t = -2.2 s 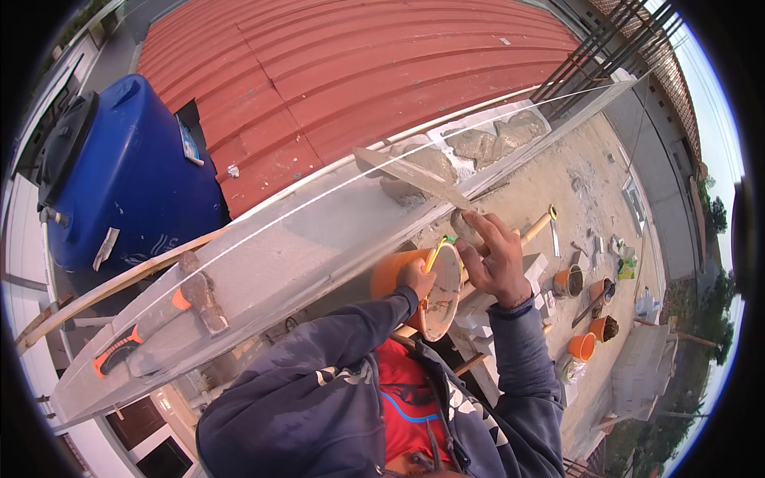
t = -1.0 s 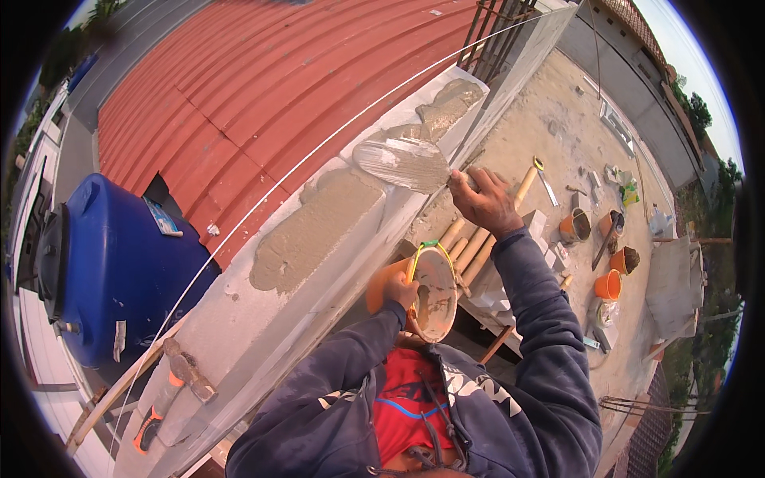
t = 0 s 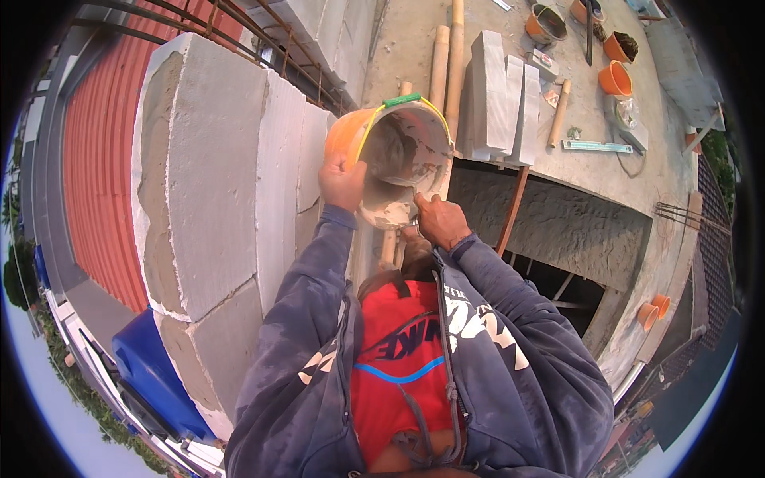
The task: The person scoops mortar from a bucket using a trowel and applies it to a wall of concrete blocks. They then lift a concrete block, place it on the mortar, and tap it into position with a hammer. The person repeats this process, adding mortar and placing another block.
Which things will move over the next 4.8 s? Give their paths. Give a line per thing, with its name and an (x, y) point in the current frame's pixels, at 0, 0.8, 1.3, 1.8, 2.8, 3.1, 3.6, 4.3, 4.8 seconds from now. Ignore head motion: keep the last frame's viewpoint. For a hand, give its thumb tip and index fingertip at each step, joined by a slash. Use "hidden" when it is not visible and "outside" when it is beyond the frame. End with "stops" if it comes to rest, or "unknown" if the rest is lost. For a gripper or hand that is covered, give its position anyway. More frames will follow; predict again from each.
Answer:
metal trowel with wooden handle: (393, 209) (399, 145) (288, 239) (310, 191) outside (286, 27) (419, 223) (432, 111) (432, 111)
orange mortar bucket with yellow handle: (392, 146) (369, 199) (366, 239) (361, 241) (372, 219) (380, 211) (386, 204) (416, 103) (414, 101)
light grey concrete block: (512, 105) (512, 105) (512, 105) (512, 105) (512, 105) (512, 105) (512, 105) (512, 105) (477, 64)
left hand: (359, 164)/(354, 169) (359, 181)/(355, 197) (353, 216)/(352, 219) (351, 229)/(349, 235) (352, 221)/(350, 229) (352, 217)/(346, 207) (358, 213)/(356, 209) (396, 120)/(391, 119) (400, 130)/(396, 135)
right hand: (419, 218)/(424, 204) (414, 230)/(394, 216) (276, 345)/(234, 355) (290, 334)/(247, 340) (336, 42)/(314, 12) (320, 77)/(298, 47) (423, 234)/(431, 223) (459, 214)/(465, 213) (486, 135)/(510, 120)

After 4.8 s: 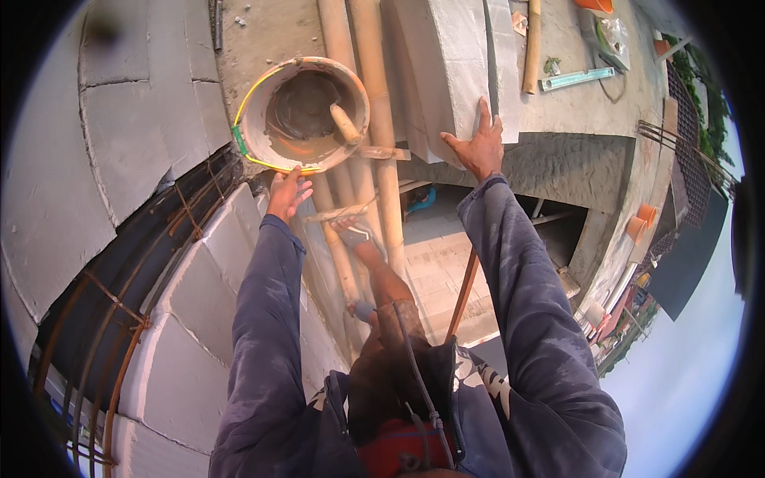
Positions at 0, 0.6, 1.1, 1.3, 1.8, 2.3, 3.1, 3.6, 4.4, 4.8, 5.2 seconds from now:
light grey concrete block: (460, 66) (456, 58) (473, 36) (567, 103) outside outside outside (395, 436) outside hidden hidden
left hand: (299, 164)/(296, 166) (321, 321)/(317, 317) (310, 335)/(305, 326) (305, 337)/(301, 327) (308, 326)/(338, 300) (321, 434)/(350, 412) (322, 442)/(337, 427) (320, 406)/(333, 392) unknown
right hand: (448, 138)/(487, 102) (445, 134)/(472, 90) (492, 103)/(512, 45) (600, 115)/(570, 35) outside outside (431, 450)/(447, 411) (517, 283)/(489, 270) unknown

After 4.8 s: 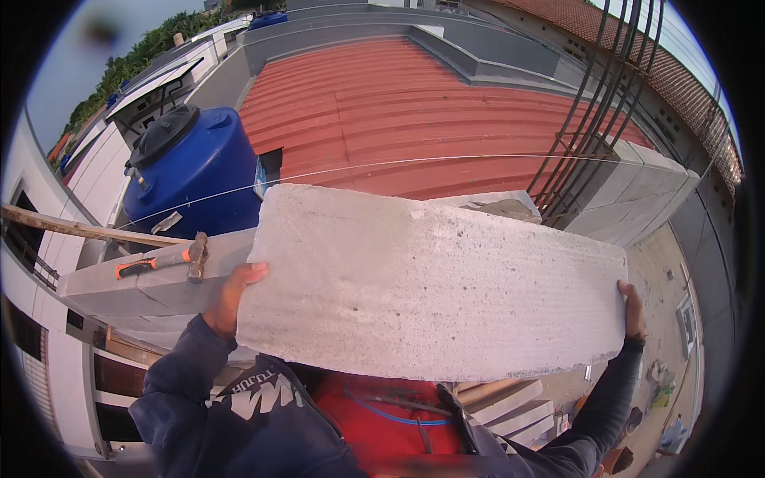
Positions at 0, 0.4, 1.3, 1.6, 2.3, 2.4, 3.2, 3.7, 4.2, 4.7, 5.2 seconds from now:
light grey concrete block: (430, 287) (416, 231) (402, 197) (386, 210) (354, 209) (357, 212) (369, 218) (391, 189) (433, 176) stops
left hand: (262, 265)/(295, 257) (184, 238)/(213, 226) (187, 248)/(183, 223) (207, 255)/(196, 229) (259, 277)/(249, 246) (257, 276)/(248, 249) (257, 277)/(247, 252) (256, 275)/(251, 247) (231, 258)/(221, 233) (208, 265)/(201, 254) (211, 268)/(207, 246)
right hand: (624, 283)/(604, 282) (567, 187)/(552, 187) (544, 176)/(552, 146) (555, 184)/(557, 157) (505, 147)/(510, 106) (491, 136)/(498, 109) (498, 135)/(495, 111) (483, 140)/(502, 119) (560, 201)/(569, 198) (545, 195)/(546, 184) (544, 194)/(545, 183)

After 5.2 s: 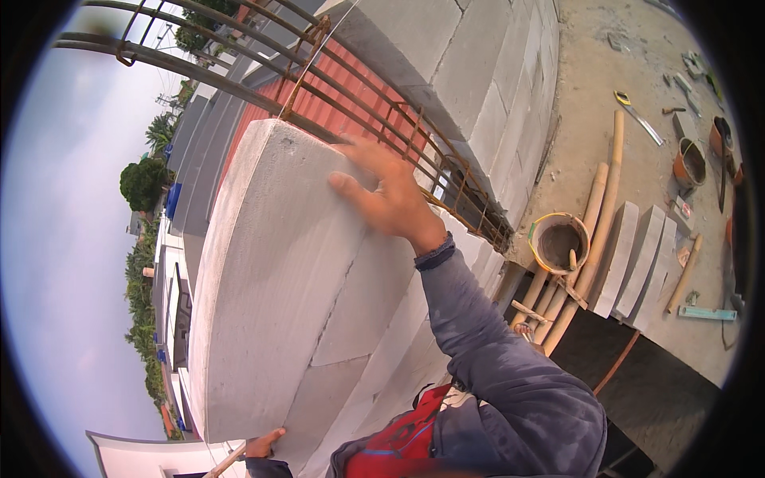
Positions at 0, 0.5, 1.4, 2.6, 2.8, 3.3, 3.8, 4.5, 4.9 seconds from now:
light grey concrete block: (273, 275) (272, 278) (282, 325) (284, 319) (270, 328) stops
hammer with orange and black handle: (242, 465) (242, 465) (242, 465) outside outside (281, 476) (407, 440) (87, 429) (212, 313)
left hand: (281, 433)/(270, 422) (278, 431)/(267, 423) (299, 419)/(269, 396) (300, 417)/(259, 390) (296, 427)/(253, 403) outside (344, 476)/(329, 475) (275, 415)/(229, 388) (275, 414)/(230, 388)
right hand: (330, 185)/(337, 151) (341, 176)/(336, 148) (255, 325)/(238, 299) outside outside (372, 420)/(363, 411) (408, 434)/(408, 413) (91, 425)/(47, 381) (205, 357)/(186, 307)

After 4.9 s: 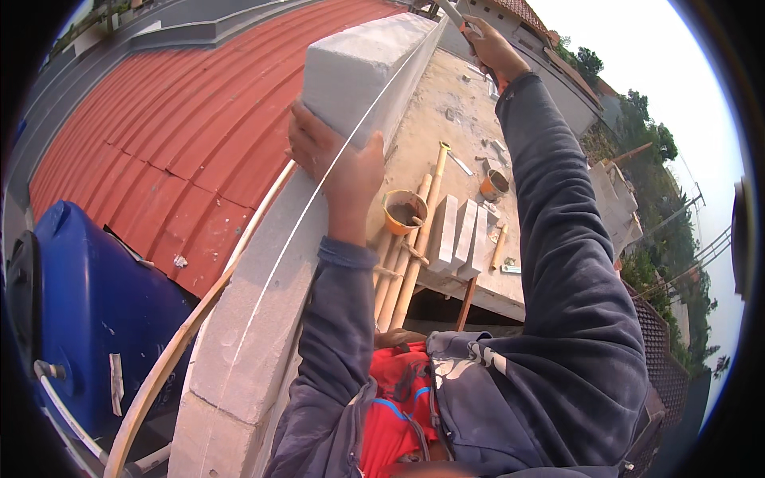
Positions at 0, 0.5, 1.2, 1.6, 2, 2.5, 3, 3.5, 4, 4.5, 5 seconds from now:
light grey concrete block: (368, 78) (353, 84) (346, 96) (352, 88) (369, 79) (378, 65) stops
hammer with orange and black handle: (466, 29) (416, 114) (462, 110) (538, 14) (467, 5) (457, 7) (462, 11) (435, 82) (444, 88) (428, 97) (431, 113)
left hand: (373, 132)/(298, 97) (366, 130)/(301, 91) (355, 161)/(305, 96) (360, 167)/(296, 83) (364, 167)/(295, 92) (373, 140)/(301, 66) (379, 144)/(302, 69) (380, 146)/(306, 71) (385, 148)/(309, 70) (377, 144)/(306, 70) (380, 144)/(304, 70)
right hand: (466, 30)/(465, 20) (415, 112)/(424, 108) (450, 111)/(463, 108) (533, 15)/(536, 2) (495, 16)/outside (486, 26)/(479, 9) (499, 34)/(486, 13) (438, 77)/(441, 76) (442, 86)/(445, 86) (427, 99)/(436, 97) (423, 116)/(433, 111)

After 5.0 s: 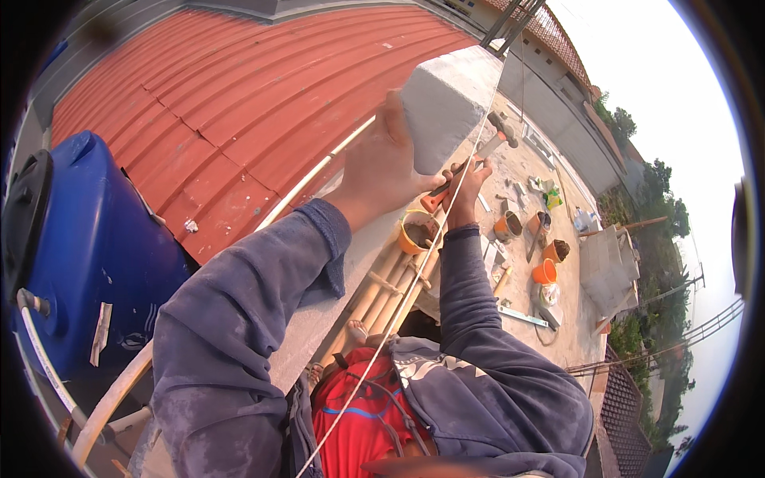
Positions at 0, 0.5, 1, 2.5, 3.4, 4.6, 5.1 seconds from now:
hammer with orange and black handle: (478, 155) (473, 178) (484, 187) (601, 45) (551, 112) (545, 107) (576, 94)
left hand: (437, 179)/(388, 88) (438, 179)/(388, 92) (436, 175)/(391, 89) (436, 174)/(388, 89) (443, 174)/(401, 74) (435, 170)/(435, 73) (435, 175)/(439, 77)
right hand: (470, 157)/(479, 153) (470, 177)/(480, 171) (471, 198)/(487, 187) (602, 67)/(597, 49) (548, 121)/(555, 108) (547, 133)/(552, 108) (580, 128)/(589, 102)

